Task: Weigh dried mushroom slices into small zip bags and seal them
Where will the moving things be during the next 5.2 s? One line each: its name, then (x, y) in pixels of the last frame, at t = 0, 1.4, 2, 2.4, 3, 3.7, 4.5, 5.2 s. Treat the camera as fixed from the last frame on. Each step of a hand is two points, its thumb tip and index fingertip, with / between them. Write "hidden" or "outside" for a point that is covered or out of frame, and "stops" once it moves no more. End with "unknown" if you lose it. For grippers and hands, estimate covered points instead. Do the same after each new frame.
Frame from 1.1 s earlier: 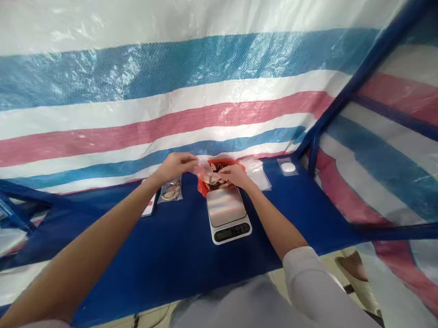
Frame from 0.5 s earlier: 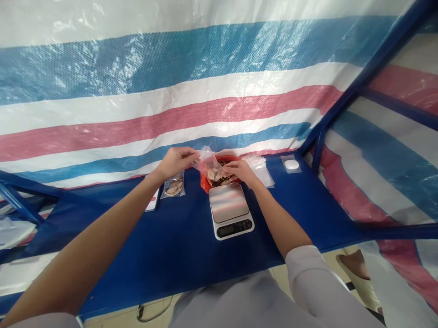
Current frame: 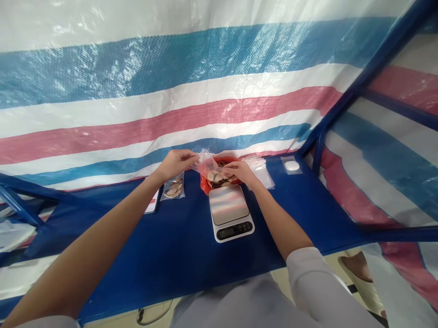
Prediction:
small clear zip bag: (209, 167) (212, 171) (209, 166) (210, 165) (210, 165) (221, 165) (234, 179) (246, 179)
left hand: (203, 158)/(199, 160) (204, 163)/(200, 165) (202, 157)/(198, 161) (202, 156)/(199, 159) (200, 157)/(197, 161) (213, 161)/(209, 165) (226, 176)/(223, 178) (247, 179)/(242, 183)
right hand: (221, 169)/(220, 170) (221, 173)/(225, 175) (220, 171)/(221, 172) (223, 169)/(223, 172) (224, 168)/(225, 171) (239, 166)/(237, 163) (249, 176)/(249, 172) (253, 172)/(250, 166)

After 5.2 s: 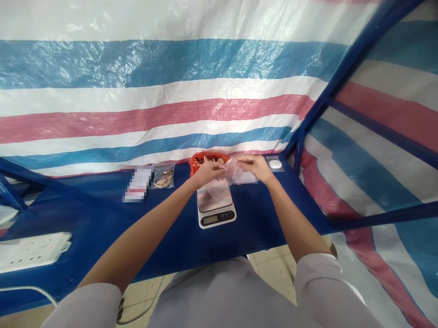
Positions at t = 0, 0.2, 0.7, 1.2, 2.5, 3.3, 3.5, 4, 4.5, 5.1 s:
small clear zip bag: (231, 171) (237, 168) (244, 168) (246, 165) (244, 167) stops
left hand: (231, 171)/(227, 175) (233, 166)/(230, 170) (240, 168)/(237, 171) (252, 183)/(252, 179) (248, 182)/(247, 179) (244, 181)/(242, 180) (228, 183)/(227, 180) (189, 196)/(188, 187) (194, 196)/(193, 184) unknown
right hand: (236, 165)/(235, 160) (244, 165)/(246, 162) (251, 160)/(252, 161) (248, 155)/(248, 156) (243, 168)/(239, 164) (247, 168)/(243, 165) (245, 175)/(242, 170) (236, 186)/(234, 178) stops

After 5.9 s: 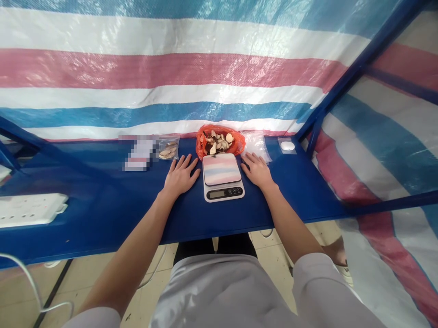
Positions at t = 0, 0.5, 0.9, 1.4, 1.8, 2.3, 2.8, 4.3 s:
small clear zip bag: (168, 149) (168, 149) (167, 145) (169, 145) (172, 145) (206, 150) stops
left hand: (198, 170)/(197, 158) (192, 163)/(192, 157) (175, 150)/(177, 145) (177, 152)/(180, 147) (182, 150)/(181, 141) (202, 153)/(203, 144) (192, 143)/(191, 140) (211, 135)/(210, 142)
right hand: (243, 164)/(241, 156) (243, 162)/(240, 155) (241, 161)/(238, 155) (241, 162)/(238, 155) (243, 157)/(239, 152) (219, 141)/(215, 129) (212, 140)/(211, 140) (208, 143)/(209, 148)

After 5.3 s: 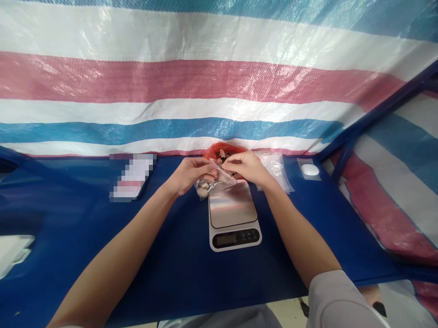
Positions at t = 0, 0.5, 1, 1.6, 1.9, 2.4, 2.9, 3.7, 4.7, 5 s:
small clear zip bag: (212, 179) (211, 178) (211, 179) (209, 180) (209, 176) (212, 164) (201, 169) (216, 158) (226, 144) (228, 146)
left hand: (221, 167)/(217, 171) (220, 165)/(215, 173) (219, 167)/(213, 173) (209, 170)/(200, 175) (211, 184)/(213, 165) (207, 181)/(204, 171) unknown
right hand: (222, 166)/(221, 169) (223, 166)/(223, 171) (221, 169)/(221, 175) (225, 168)/(224, 172) (224, 164)/(222, 168) (237, 148)/(234, 145) (220, 161)/(219, 166) (234, 151)/(233, 156) (244, 140)/(237, 139) (243, 148)/(241, 150)

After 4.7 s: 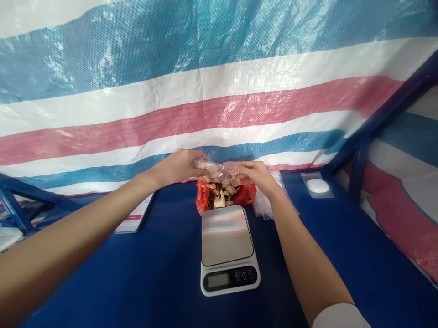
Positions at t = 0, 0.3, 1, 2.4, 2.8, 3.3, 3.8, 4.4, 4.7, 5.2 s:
left hand: (208, 172)/(206, 164) (213, 172)/(212, 163) (211, 167)/(211, 165) (208, 160)/(205, 162) (213, 157)/(210, 160) (213, 161)/(208, 166) stops
right hand: (232, 166)/(227, 164) (233, 173)/(232, 175) (230, 178)/(230, 179) (229, 179)/(229, 181) (230, 184)/(230, 184) (228, 179)/(227, 181) (230, 181)/(229, 182) (233, 182)/(232, 182) (229, 185)/(228, 184) (230, 185)/(230, 183)

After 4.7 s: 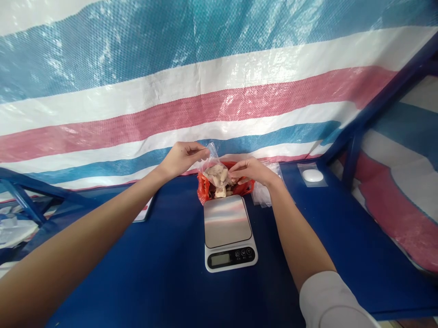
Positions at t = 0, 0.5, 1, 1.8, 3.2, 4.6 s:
left hand: (214, 152)/(208, 157) (213, 154)/(211, 157) (210, 163)/(208, 163) (205, 164)/(204, 161) (207, 155)/(205, 161) (211, 156)/(209, 159)

